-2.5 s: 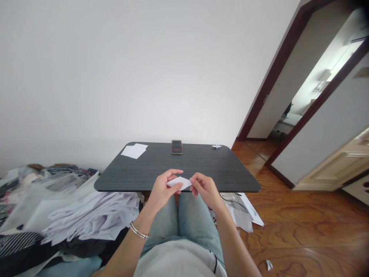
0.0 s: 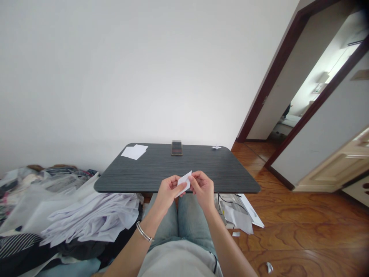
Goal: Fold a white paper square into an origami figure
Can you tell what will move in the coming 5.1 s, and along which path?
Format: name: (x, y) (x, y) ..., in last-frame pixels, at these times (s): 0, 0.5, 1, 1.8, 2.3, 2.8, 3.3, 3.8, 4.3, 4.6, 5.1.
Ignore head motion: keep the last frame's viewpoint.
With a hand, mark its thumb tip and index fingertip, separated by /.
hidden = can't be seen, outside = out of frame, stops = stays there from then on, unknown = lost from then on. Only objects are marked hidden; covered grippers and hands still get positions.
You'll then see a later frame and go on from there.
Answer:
right hand: (189, 176)/(189, 180) (188, 176)/(189, 183) (192, 175)/(191, 180) (195, 173)/(190, 175) (194, 172)/(192, 177) (190, 175)/(189, 179) (192, 173)/(187, 179) (194, 174)/(189, 175) (195, 175)/(193, 178) (196, 173)/(193, 177) (194, 175)/(193, 178)

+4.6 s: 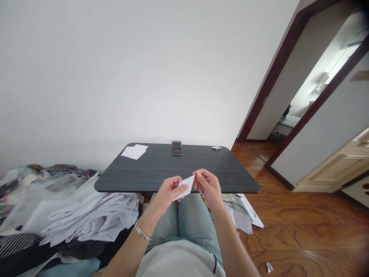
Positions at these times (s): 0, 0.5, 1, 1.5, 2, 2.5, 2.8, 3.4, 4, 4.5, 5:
left hand: (191, 185)/(183, 191) (191, 186)/(183, 191) (192, 186)/(183, 191) (193, 188)/(189, 184) (188, 182)/(190, 184) (188, 183)/(187, 175) (184, 180)/(187, 177) (184, 182)/(190, 179) (184, 182)/(188, 183) (183, 179)/(185, 181) (181, 177)/(181, 183)
right hand: (196, 173)/(193, 177) (194, 175)/(193, 178) (195, 175)/(195, 180) (197, 173)/(192, 177) (193, 174)/(193, 180) (194, 180)/(195, 183) (192, 182)/(193, 185) (189, 181)/(188, 185) (188, 182)/(188, 187) (190, 178)/(190, 184) (198, 175)/(191, 177)

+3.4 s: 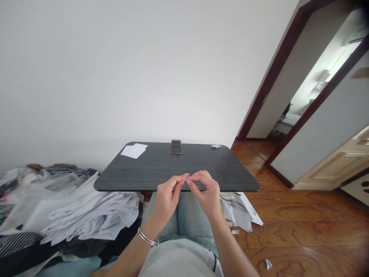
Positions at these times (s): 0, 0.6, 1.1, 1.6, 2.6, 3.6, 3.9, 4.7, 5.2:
left hand: (183, 181)/(190, 178) (183, 181)/(188, 182) (183, 178)/(185, 180) (181, 176)/(181, 182) (186, 182)/(185, 178) (182, 181)/(182, 180) (177, 180)/(182, 179) (184, 180)/(182, 176) (183, 181)/(182, 180)
right hand: (189, 180)/(187, 184) (188, 181)/(187, 186) (190, 177)/(190, 182) (197, 174)/(191, 176) (191, 175)/(192, 181) (192, 175)/(193, 179) (191, 177)/(192, 175) (191, 174)/(193, 170) (190, 177)/(190, 177)

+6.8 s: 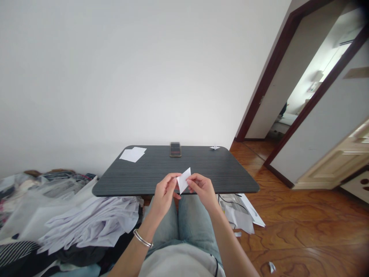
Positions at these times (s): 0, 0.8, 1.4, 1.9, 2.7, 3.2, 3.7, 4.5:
left hand: (178, 179)/(181, 176) (183, 189)/(180, 187) (182, 187)/(184, 181) (182, 191)/(186, 178) (180, 188)/(185, 177) (181, 188)/(184, 181) (181, 184)/(182, 184) (185, 191)/(181, 179)

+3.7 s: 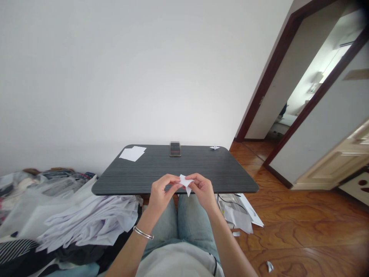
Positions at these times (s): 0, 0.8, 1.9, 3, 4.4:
left hand: (180, 183)/(181, 184) (184, 190)/(181, 178) (180, 186)/(180, 181) (177, 183)/(178, 179) (179, 181)/(181, 185)

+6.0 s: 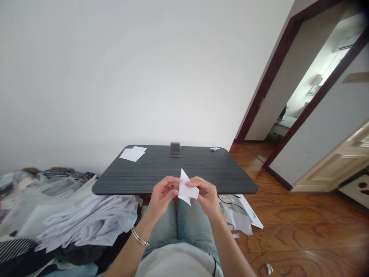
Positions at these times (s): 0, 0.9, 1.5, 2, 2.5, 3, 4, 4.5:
left hand: (180, 191)/(181, 183) (182, 195)/(182, 186) (182, 190)/(183, 184) (182, 182)/(180, 183) (181, 180)/(179, 186) (182, 180)/(182, 183) (181, 185)/(183, 185) (177, 180)/(182, 178)
right hand: (188, 190)/(185, 187) (184, 191)/(182, 191) (187, 185)/(183, 185) (187, 182)/(182, 183) (186, 182)/(181, 183) (188, 179)/(188, 187) (186, 183)/(182, 179) (189, 179)/(182, 180)

